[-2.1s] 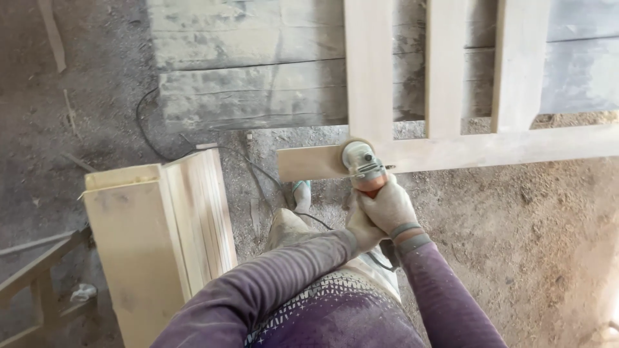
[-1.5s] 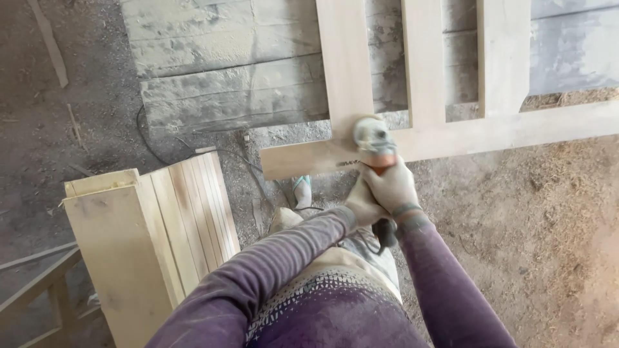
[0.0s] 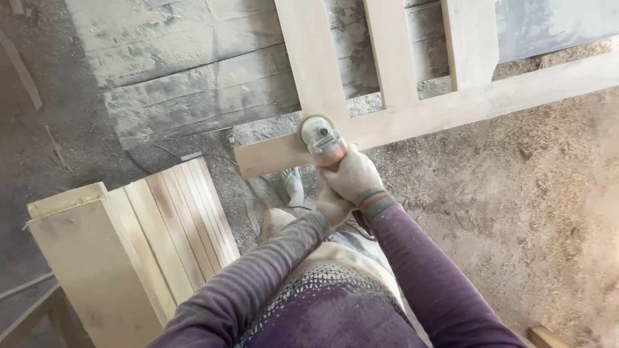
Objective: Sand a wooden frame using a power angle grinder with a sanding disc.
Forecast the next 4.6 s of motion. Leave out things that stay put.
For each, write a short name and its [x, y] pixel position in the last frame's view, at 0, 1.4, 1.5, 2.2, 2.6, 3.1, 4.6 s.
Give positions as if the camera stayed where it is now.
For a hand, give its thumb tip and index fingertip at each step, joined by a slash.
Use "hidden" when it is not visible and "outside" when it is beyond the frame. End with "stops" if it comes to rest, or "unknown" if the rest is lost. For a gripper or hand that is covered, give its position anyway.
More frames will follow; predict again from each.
orange and black angle grinder: [332, 158] [446, 151] [473, 144] [429, 157] [522, 131] [473, 134] [470, 159]
left hand: [369, 197]/[355, 167] [297, 118]/[273, 97] stops
right hand: [322, 167]/[339, 154] [428, 158]/[441, 150] [453, 151]/[463, 144] [424, 162]/[438, 152] [500, 134]/[505, 133] [454, 144]/[461, 134] [452, 168]/[466, 159]

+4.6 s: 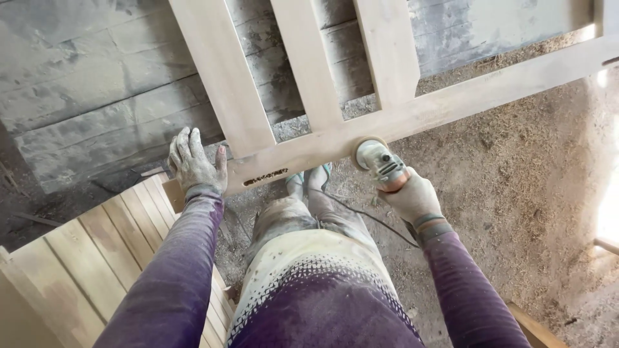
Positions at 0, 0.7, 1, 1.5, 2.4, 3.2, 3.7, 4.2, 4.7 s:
orange and black angle grinder: [394, 180] [482, 149] [454, 143] [335, 173] [587, 96] [524, 92] [438, 129] [539, 97] [616, 74]
left hand: [224, 146]/[195, 130] [224, 146]/[195, 130] [221, 144]/[196, 133] [225, 145]/[197, 131] [306, 96]/[256, 101] [306, 98]/[259, 103] stops
right hand: [377, 190]/[391, 179] [460, 153]/[471, 150] [440, 146]/[446, 138] [333, 182]/[346, 172] [567, 103]/[571, 97] [506, 104]/[510, 94] [441, 139]/[448, 125] [524, 112]/[530, 103] [591, 81]/[600, 79]

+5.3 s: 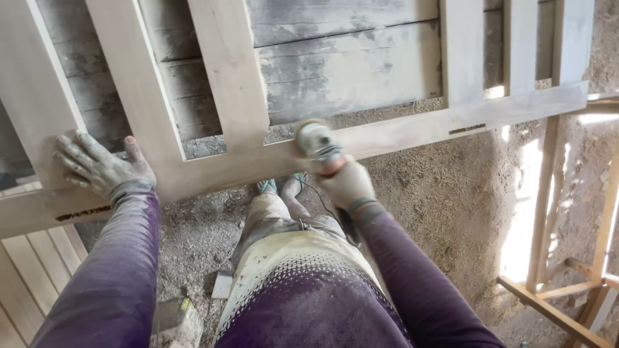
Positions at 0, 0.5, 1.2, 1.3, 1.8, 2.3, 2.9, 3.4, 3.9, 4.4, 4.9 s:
orange and black angle grinder: [331, 163] [376, 173] [442, 167] [425, 170] [353, 183] [436, 173] [341, 182] [308, 187] [497, 137] [558, 131] [505, 126]
left hand: [130, 134]/[72, 132] [130, 130]/[74, 130] [130, 128]/[72, 128] [128, 129]/[70, 128] [134, 130]/[74, 128] [135, 132]/[75, 130] [134, 132]/[74, 129] [163, 148]/[107, 140] [285, 117]/[242, 109] [297, 106]/[254, 103] [298, 108]/[255, 106]
right hand: [318, 174]/[328, 166] [363, 181]/[371, 180] [426, 169]/[434, 164] [410, 173]/[416, 168] [348, 193]/[356, 186] [418, 177]/[427, 177] [329, 194]/[335, 187] [305, 197]/[317, 188] [483, 147]/[492, 139] [540, 132]/[547, 123] [491, 137]/[496, 129]

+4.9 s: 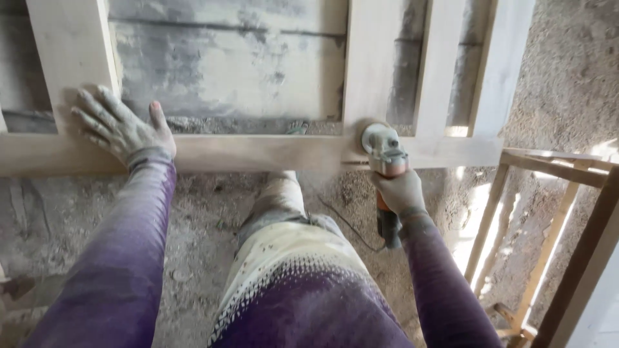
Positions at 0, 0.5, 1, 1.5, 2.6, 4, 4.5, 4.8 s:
orange and black angle grinder: [390, 169] [332, 168] [409, 172] [450, 178] [447, 174] [447, 193] [418, 196] [380, 185]
right hand: [372, 179]/[383, 171] [324, 181]/[332, 171] [393, 181]/[403, 178] [434, 177]/[446, 170] [428, 175]/[438, 176] [425, 200]/[434, 195] [404, 198]/[412, 192] [362, 193]/[373, 188]

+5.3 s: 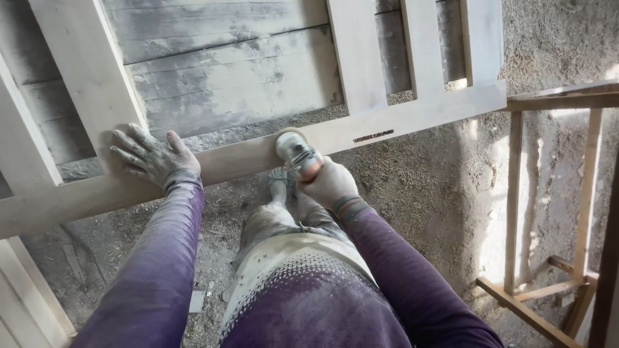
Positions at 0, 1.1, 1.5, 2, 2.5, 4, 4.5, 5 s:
orange and black angle grinder: [309, 166] [460, 147] [523, 133] [519, 132] [482, 135] [528, 122] [519, 110] [485, 115]
left hand: [172, 130]/[124, 126] [288, 123]/[254, 109] [293, 108]/[257, 106] stops
right hand: [303, 180]/[314, 173] [445, 159]/[456, 152] [506, 141]/[511, 136] [502, 138]/[504, 135] [470, 142]/[470, 138] [510, 128]/[513, 126] [503, 115]/[505, 112] [472, 123]/[472, 119]

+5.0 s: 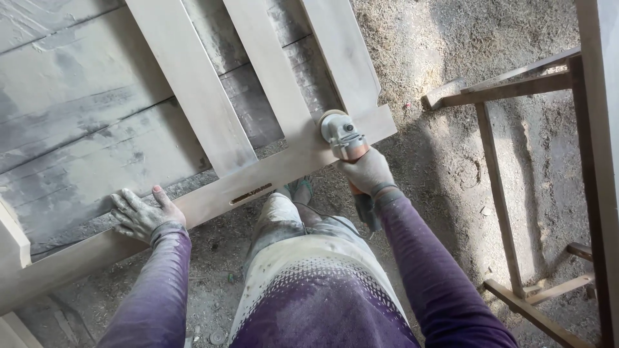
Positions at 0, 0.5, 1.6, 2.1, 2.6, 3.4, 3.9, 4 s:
orange and black angle grinder: [354, 153] [301, 178] [403, 139] [367, 149] [316, 183] [402, 160] [402, 148] [406, 145]
right hand: [339, 165]/[346, 157] [294, 191]/[306, 178] [389, 154]/[403, 147] [356, 158]/[361, 151] [312, 194]/[324, 183] [386, 170]/[394, 164] [384, 158]/[394, 154] [392, 152]/[406, 136]

